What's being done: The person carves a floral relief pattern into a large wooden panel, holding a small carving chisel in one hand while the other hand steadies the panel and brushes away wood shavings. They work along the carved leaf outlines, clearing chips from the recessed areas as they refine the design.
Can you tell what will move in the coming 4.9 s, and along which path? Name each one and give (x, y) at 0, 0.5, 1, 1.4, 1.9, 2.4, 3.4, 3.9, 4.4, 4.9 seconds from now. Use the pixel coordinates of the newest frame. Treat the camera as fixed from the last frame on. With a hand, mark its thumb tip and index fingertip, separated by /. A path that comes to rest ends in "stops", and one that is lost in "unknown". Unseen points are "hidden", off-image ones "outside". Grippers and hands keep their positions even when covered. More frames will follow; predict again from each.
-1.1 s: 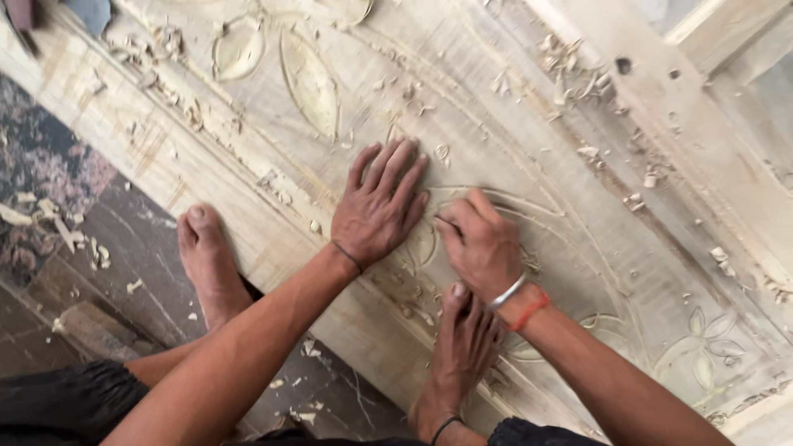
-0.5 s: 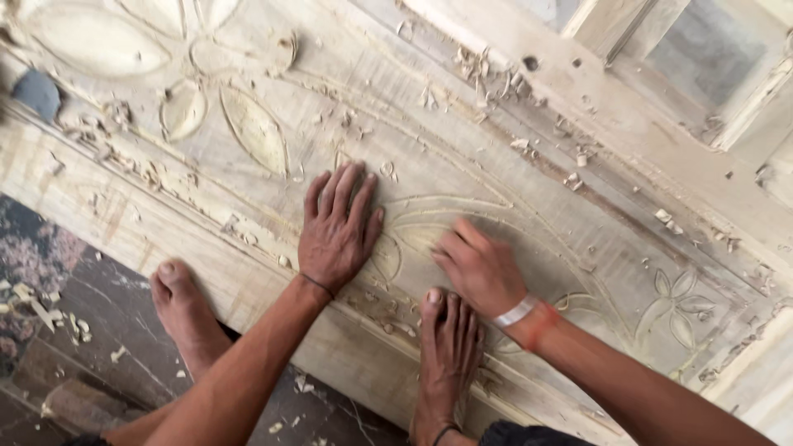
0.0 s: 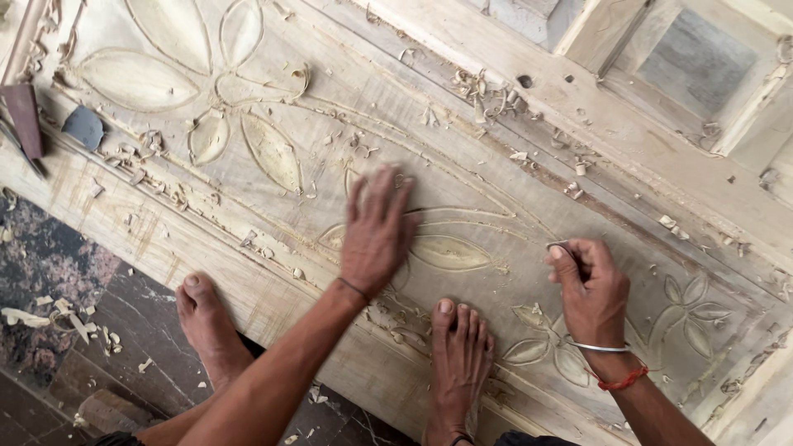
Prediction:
small folded piece of sandpaper: (570, 254) (648, 285) (642, 317) (649, 388) (653, 374) (590, 366) (568, 347) (557, 341) (545, 338) (545, 334)
left hand: (428, 222)/(416, 181) (461, 268)/(488, 245) (495, 289)/(524, 284) (499, 347)/(530, 348) (498, 332)/(532, 333) (504, 323)/(533, 321) (509, 319)/(537, 315) (510, 318)/(546, 318) (511, 318)/(544, 316) (505, 318)/(537, 313)
right hand: (557, 250)/(563, 252) (634, 267)/(635, 265) (634, 302)/(632, 304) (649, 387)/(644, 394) (656, 376)/(649, 372) (594, 389)/(601, 367) (574, 356)/(574, 349) (566, 356)/(568, 346) (551, 346)/(555, 341) (539, 347)/(553, 343)

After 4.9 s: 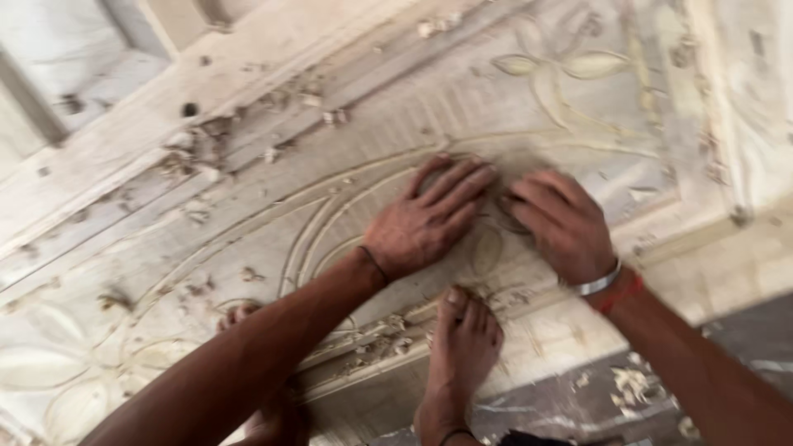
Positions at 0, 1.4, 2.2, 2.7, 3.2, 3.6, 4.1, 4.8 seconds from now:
small folded piece of sandpaper: (509, 197) (514, 195) (519, 187) (522, 188) (524, 191) (523, 182) (540, 174) (553, 171)
right hand: (520, 210)/(521, 197) (535, 197)/(524, 189) (526, 202)/(520, 195) (524, 195)/(521, 186) (527, 203)/(522, 193) (524, 201)/(521, 190) (542, 183)/(532, 175) (569, 178)/(550, 166)

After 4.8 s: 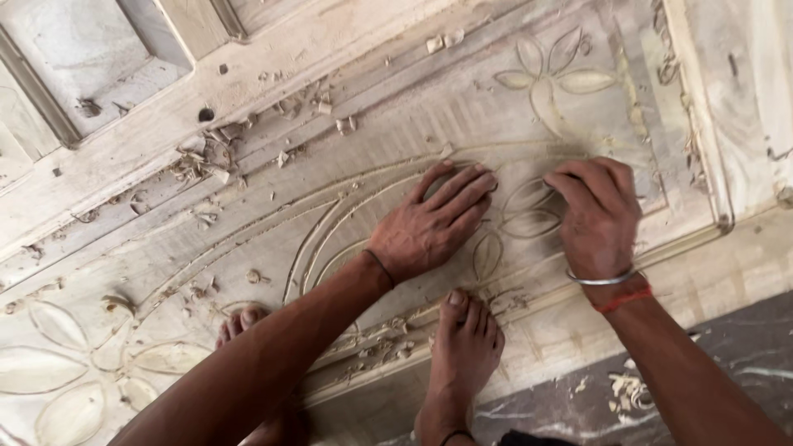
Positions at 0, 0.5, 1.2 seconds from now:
small folded piece of sandpaper: (548, 182) (556, 180) (563, 174)
right hand: (563, 189)/(544, 177) (570, 185)/(555, 170) (581, 186)/(567, 172)

